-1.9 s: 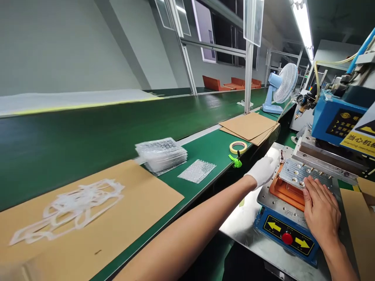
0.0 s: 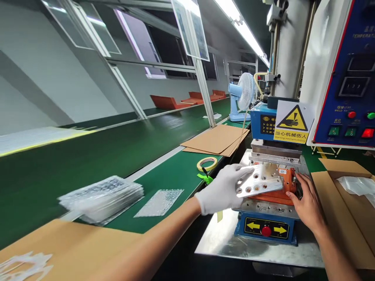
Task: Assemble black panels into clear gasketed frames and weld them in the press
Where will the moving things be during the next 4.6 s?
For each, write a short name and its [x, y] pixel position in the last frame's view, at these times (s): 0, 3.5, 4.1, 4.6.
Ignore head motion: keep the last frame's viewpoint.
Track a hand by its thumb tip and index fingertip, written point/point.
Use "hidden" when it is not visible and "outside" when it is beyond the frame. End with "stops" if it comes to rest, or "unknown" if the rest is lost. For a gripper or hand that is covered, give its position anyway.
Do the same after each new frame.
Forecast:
perforated metal cover plate: [261, 180] [218, 226] stops

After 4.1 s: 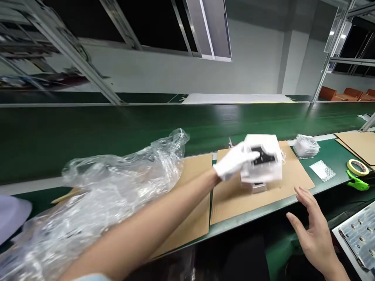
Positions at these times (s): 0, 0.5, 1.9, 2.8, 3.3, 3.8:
perforated metal cover plate: [362, 238] [362, 238] [362, 238] [362, 238] [371, 236] [370, 228]
black panel in clear frame: [258, 186] [258, 186] outside outside outside outside
black panel in clear frame: [263, 157] [249, 126] [307, 139] stops
white protective pouch: [262, 158] [249, 130] [309, 146] stops
left hand: [262, 153]/[266, 146] [249, 126]/[242, 125] outside outside [363, 261]/[364, 230] [374, 247]/[365, 224]
right hand: [292, 215]/[294, 193] [266, 200]/[270, 176] outside outside outside outside

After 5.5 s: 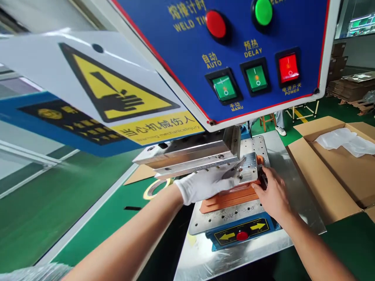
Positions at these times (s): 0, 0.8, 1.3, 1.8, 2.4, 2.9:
perforated metal cover plate: [241, 170] [245, 169] [238, 171] [219, 174] [212, 177] [212, 175]
left hand: [242, 175]/[244, 158] [252, 169]/[252, 152] [226, 180]/[232, 164] [197, 188]/[202, 196] [185, 186]/[189, 184] [191, 183]/[191, 180]
right hand: [255, 183]/[258, 167] [257, 184]/[257, 164] [220, 197]/[209, 178] [201, 192]/[210, 182] [199, 191]/[209, 180] [197, 192]/[209, 181]

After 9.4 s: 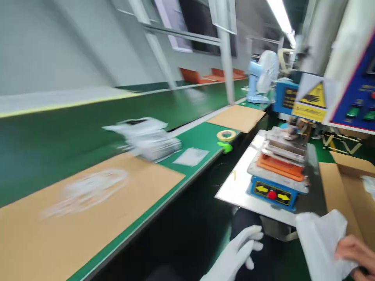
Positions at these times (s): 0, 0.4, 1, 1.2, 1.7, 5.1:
white protective pouch: [322, 246] outside [163, 279] [175, 275] [188, 273] hidden
left hand: [248, 241]/[258, 227] outside/[141, 270] outside outside outside unknown
right hand: [342, 263]/[338, 259] outside/[178, 261] [199, 260]/[218, 223] [199, 264]/[212, 230] [205, 264]/[217, 232] [84, 243]/[104, 230]

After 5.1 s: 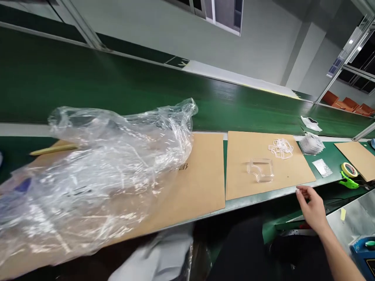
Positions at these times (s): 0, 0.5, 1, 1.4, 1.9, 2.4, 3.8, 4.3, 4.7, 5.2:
thin translucent gasket: hidden [284, 150] [302, 148] [311, 186] [299, 182] [292, 187] [276, 209] [278, 196] [271, 190] [273, 187]
right hand: [296, 190]/[294, 188] [291, 150]/[290, 151] [308, 143]/[304, 150] [319, 173]/[314, 183] [302, 183]/[297, 187] [303, 184]/[295, 188] [283, 203]/[279, 195] [284, 183]/[283, 180] [280, 180]/[278, 175] [280, 186]/[279, 188]

